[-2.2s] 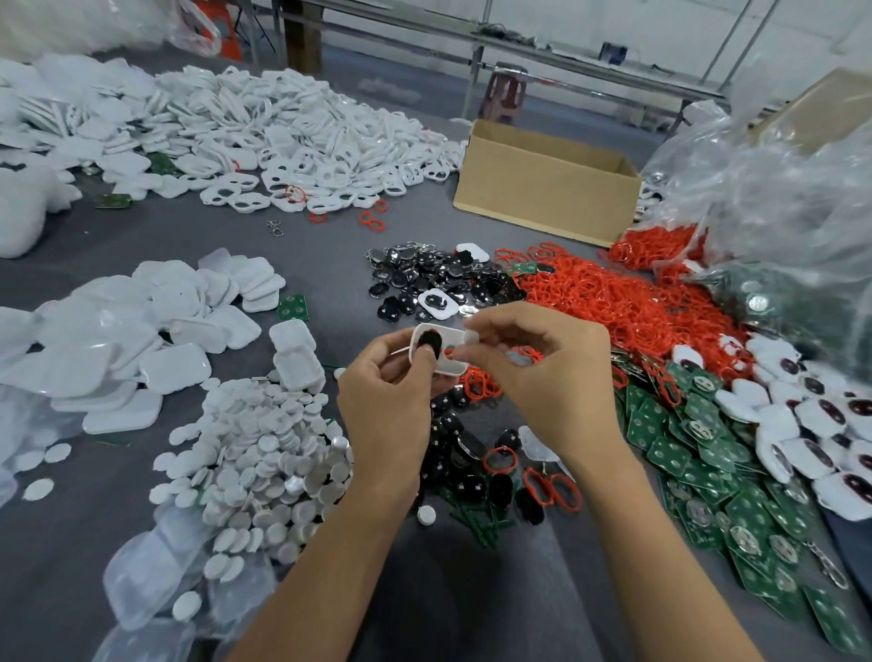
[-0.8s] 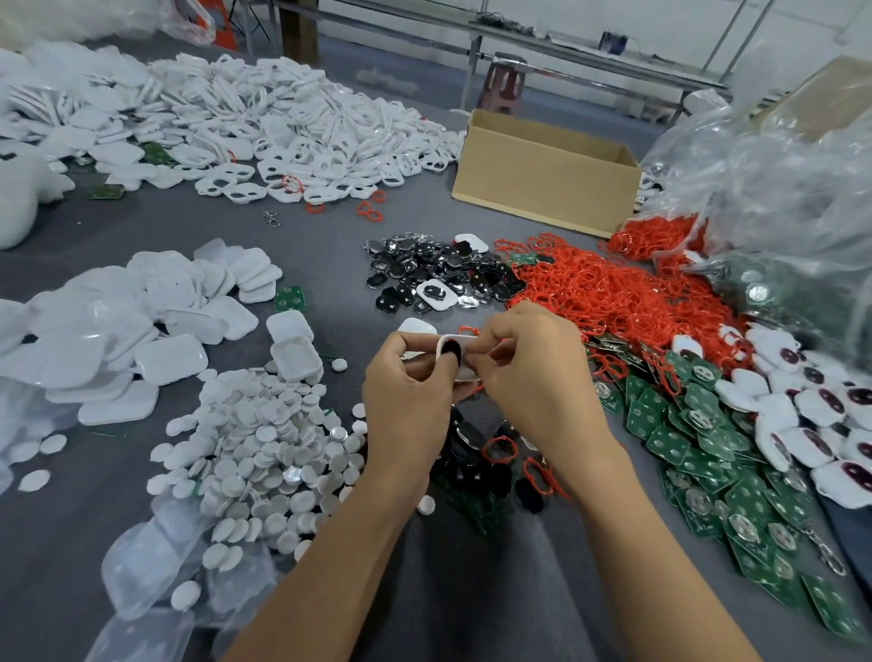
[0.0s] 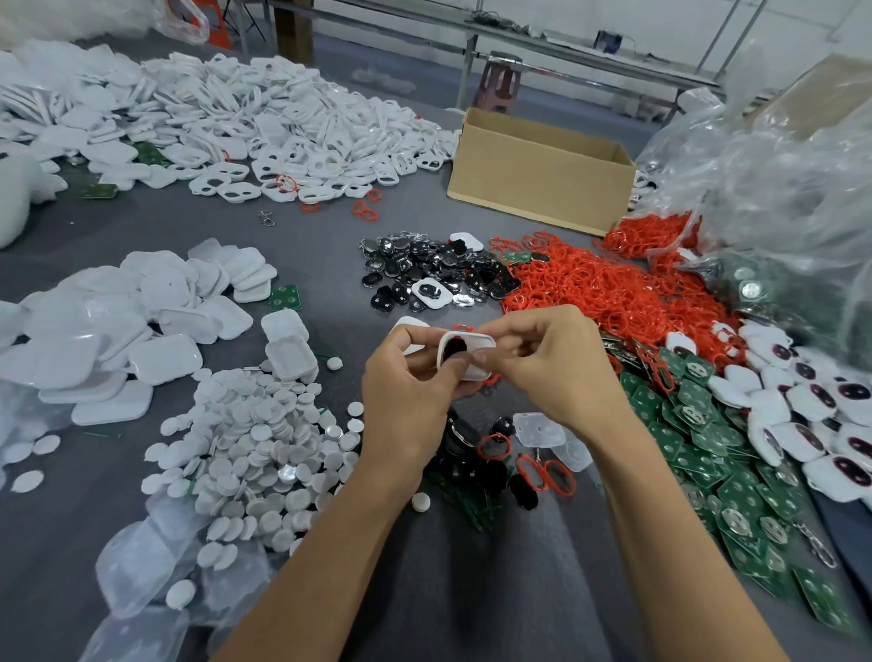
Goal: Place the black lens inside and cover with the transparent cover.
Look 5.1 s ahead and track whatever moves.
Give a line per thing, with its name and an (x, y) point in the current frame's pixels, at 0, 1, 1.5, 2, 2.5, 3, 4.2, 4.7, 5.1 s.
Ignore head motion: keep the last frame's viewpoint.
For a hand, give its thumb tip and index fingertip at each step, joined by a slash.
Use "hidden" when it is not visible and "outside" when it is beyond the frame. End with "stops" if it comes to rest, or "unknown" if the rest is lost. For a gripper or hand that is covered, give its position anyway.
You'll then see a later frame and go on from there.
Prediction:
left hand: (472, 353)/(456, 345) (454, 345)/(462, 342) (456, 345)/(458, 344) (465, 350)/(467, 341) (458, 348)/(470, 340) stops

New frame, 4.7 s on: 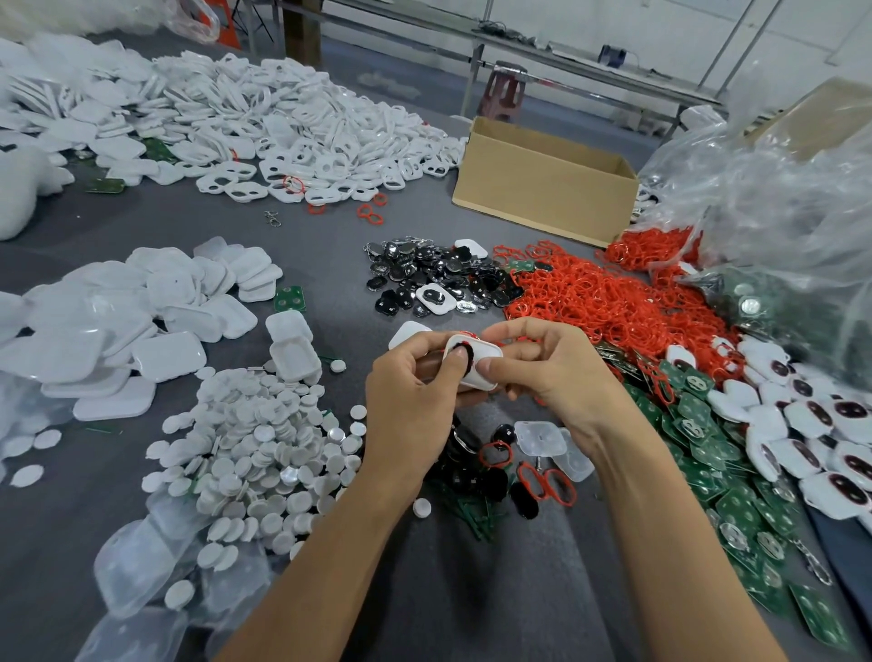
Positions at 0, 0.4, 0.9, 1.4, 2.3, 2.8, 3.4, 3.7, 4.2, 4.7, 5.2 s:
white front casing with oval window: (471, 360) (473, 363) (466, 370) (497, 348) (458, 322) (476, 341) (476, 340) (474, 341) (471, 334) (467, 328) (474, 333)
black oval lens: (463, 356) (465, 359) (458, 362) (484, 346) (444, 321) (462, 337) (469, 342) hidden hidden hidden hidden
transparent cover: (540, 438) (540, 438) (540, 438) (540, 438) (540, 439) (548, 362) (475, 334) (472, 337) (467, 328) (465, 325) (473, 330)
left hand: (461, 350)/(472, 344) (464, 351)/(477, 345) (466, 361)/(481, 348) (509, 376)/(499, 324) (454, 334)/(461, 309) (479, 358)/(475, 329) (498, 367)/(479, 330) (493, 363)/(473, 325) (476, 351)/(468, 320) (453, 322)/(490, 322) (455, 325)/(501, 332)
right hand: (477, 367)/(479, 342) (477, 371)/(477, 351) (474, 377)/(470, 359) (497, 360)/(487, 343) (545, 440)/(528, 415) (551, 364)/(548, 349) (495, 345)/(491, 334) (505, 346)/(487, 343) (529, 348)/(476, 350) (500, 357)/(482, 336) (481, 369)/(482, 343)

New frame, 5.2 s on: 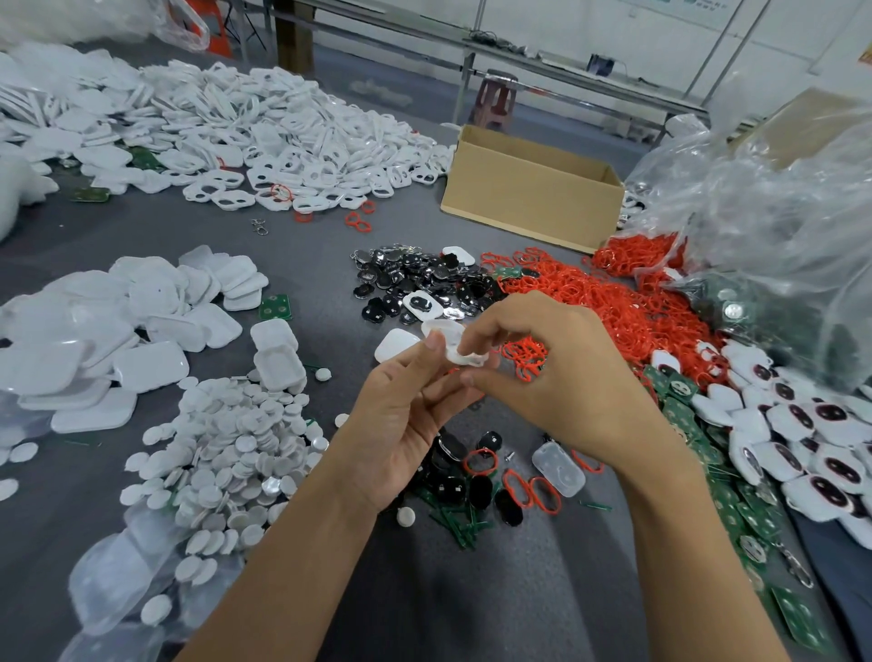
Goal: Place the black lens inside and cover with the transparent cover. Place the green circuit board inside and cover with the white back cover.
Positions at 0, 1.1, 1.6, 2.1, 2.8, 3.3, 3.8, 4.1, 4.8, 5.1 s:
white front casing with oval window: (455, 341) (459, 352) (451, 349) (470, 361) (464, 358) (467, 359) (469, 361) (469, 361) (476, 366) (478, 368)
transparent cover: (454, 338) (457, 349) (452, 348) (472, 359) (467, 356) (469, 357) (470, 359) (471, 359) (475, 363) (476, 369)
green circuit board: hidden hidden (585, 408) (575, 402) (542, 352) (537, 342) (523, 338) (511, 346) (507, 351) (497, 346)
left hand: (437, 333)/(482, 340) (439, 341)/(478, 343) (432, 340)/(469, 340) (448, 349)/(484, 349) (445, 347)/(479, 348) (447, 349)/(481, 347) (448, 352)/(480, 349) (451, 351)/(483, 351) (458, 356)/(491, 353) (459, 355)/(493, 353)
right hand: (463, 377)/(463, 351) (531, 319)/(498, 310) (620, 392)/(591, 383) (571, 412)/(569, 394) (533, 358)/(535, 329) (541, 344)/(532, 305) (532, 365)/(523, 302) (515, 380)/(509, 317) (515, 377)/(504, 321) (506, 371)/(495, 316)

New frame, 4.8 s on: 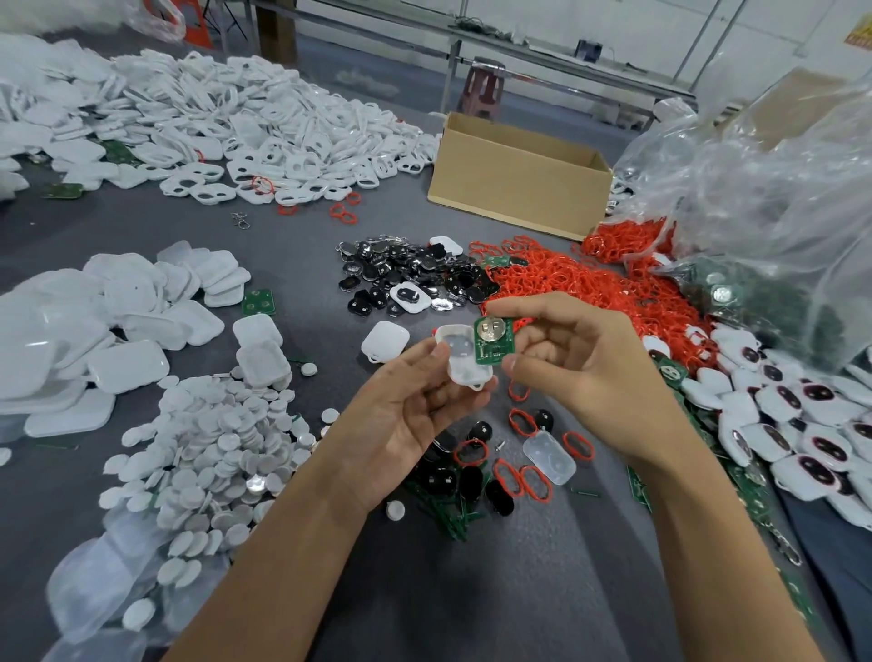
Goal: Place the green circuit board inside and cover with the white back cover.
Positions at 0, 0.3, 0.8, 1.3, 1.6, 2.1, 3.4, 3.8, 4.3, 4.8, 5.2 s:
white front casing with oval window: (463, 356) (465, 358) (462, 354) (462, 354) (464, 355) (457, 352) (469, 360) (469, 360) (469, 368) (445, 358) (423, 356)
green circuit board: (493, 340) (482, 335) (553, 281) (545, 312) (509, 316) (456, 345) (469, 357) (469, 357) (469, 365) (443, 352) (421, 353)
left hand: (444, 346)/(478, 342) (445, 345)/(480, 342) (441, 342)/(473, 341) (439, 342)/(475, 340) (444, 344)/(478, 343) (445, 344)/(473, 336) (456, 347)/(490, 348) (455, 346)/(489, 344) (462, 360)/(491, 356) (451, 356)/(469, 352) (430, 352)/(445, 352)
right hand: (502, 366)/(490, 309) (492, 360)/(480, 305) (568, 301)/(524, 293) (550, 290)/(535, 328) (517, 315)/(514, 298) (466, 357)/(458, 332) (472, 369)/(471, 307) (472, 369)/(476, 313) (471, 380)/(476, 325) (460, 368)/(454, 311) (475, 361)/(459, 337)

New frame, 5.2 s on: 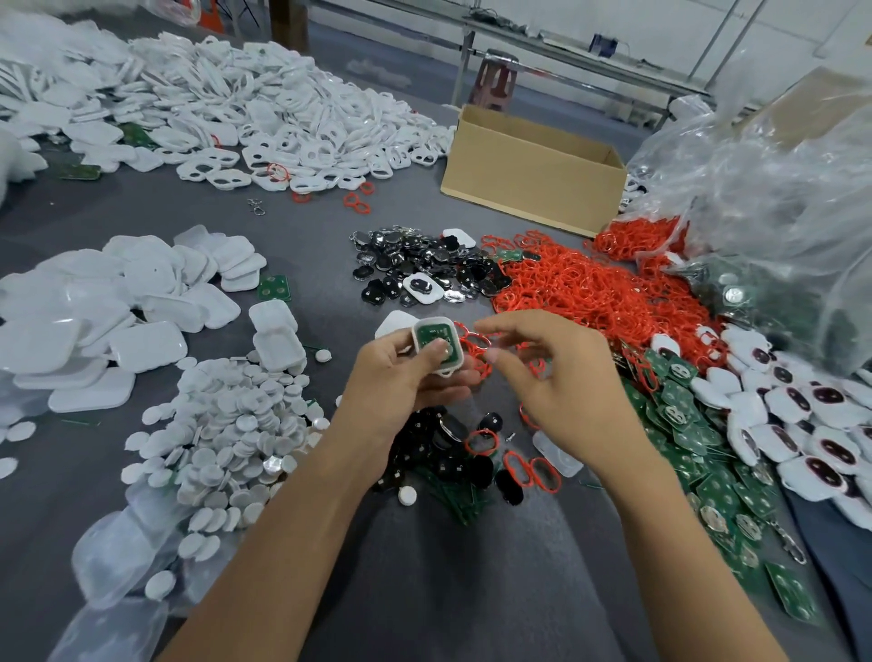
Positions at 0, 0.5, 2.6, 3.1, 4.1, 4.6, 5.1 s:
white front casing with oval window: (437, 345) (463, 365) (432, 352) (448, 358) (469, 323) (454, 317) (468, 335)
black oval lens: hidden hidden hidden hidden hidden (446, 306) (468, 323)
green circuit board: (436, 343) (461, 357) (430, 346) (447, 352) hidden hidden hidden
white back cover: (279, 348) (279, 348) (409, 288) (513, 375) (505, 395) stops
left hand: (444, 342)/(459, 343) (459, 349)/(482, 362) (431, 349)/(445, 341) (449, 351)/(462, 348) (461, 328)/(471, 302) (451, 331)/(448, 308) (457, 338)/(459, 332)
right hand: (490, 352)/(475, 327) (473, 371)/(466, 358) (417, 293)/(400, 267) (520, 366)/(501, 358) (470, 331)/(483, 324) (454, 331)/(450, 315) (464, 350)/(454, 331)

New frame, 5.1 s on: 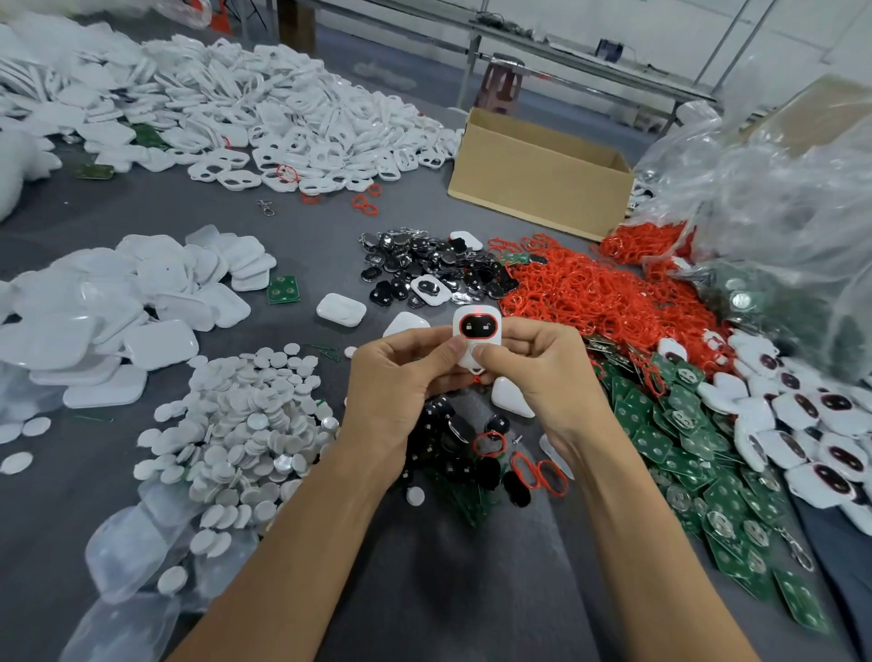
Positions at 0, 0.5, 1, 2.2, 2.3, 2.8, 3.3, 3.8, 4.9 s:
white front casing with oval window: (477, 337) (478, 337) (457, 323) (447, 353) (448, 354) (446, 341) (438, 339) (446, 343) (448, 351)
black oval lens: (477, 325) (478, 325) (450, 318) hidden hidden hidden hidden hidden hidden
green circuit board: hidden hidden hidden (445, 349) (445, 344) (441, 334) (433, 332) (443, 336) (437, 340)
white back cover: (512, 397) (512, 397) hidden (504, 337) (472, 330) (464, 330) (448, 318) (488, 319) (459, 343)
left hand: (467, 340)/(468, 334) (463, 340)/(465, 333) (438, 334)/(445, 323) (448, 349)/(455, 347) (457, 350)/(460, 349) (454, 344)/(455, 339) (449, 340)/(455, 330) (451, 341)/(454, 337) (450, 353)/(468, 337)
right hand: (472, 352)/(463, 333) (472, 351)/(463, 333) (455, 340)/(450, 322) (488, 363)/(505, 338) (458, 354)/(474, 335) (456, 361)/(461, 319) (443, 348)/(442, 285) (483, 312)/(500, 300) (449, 352)/(454, 326)

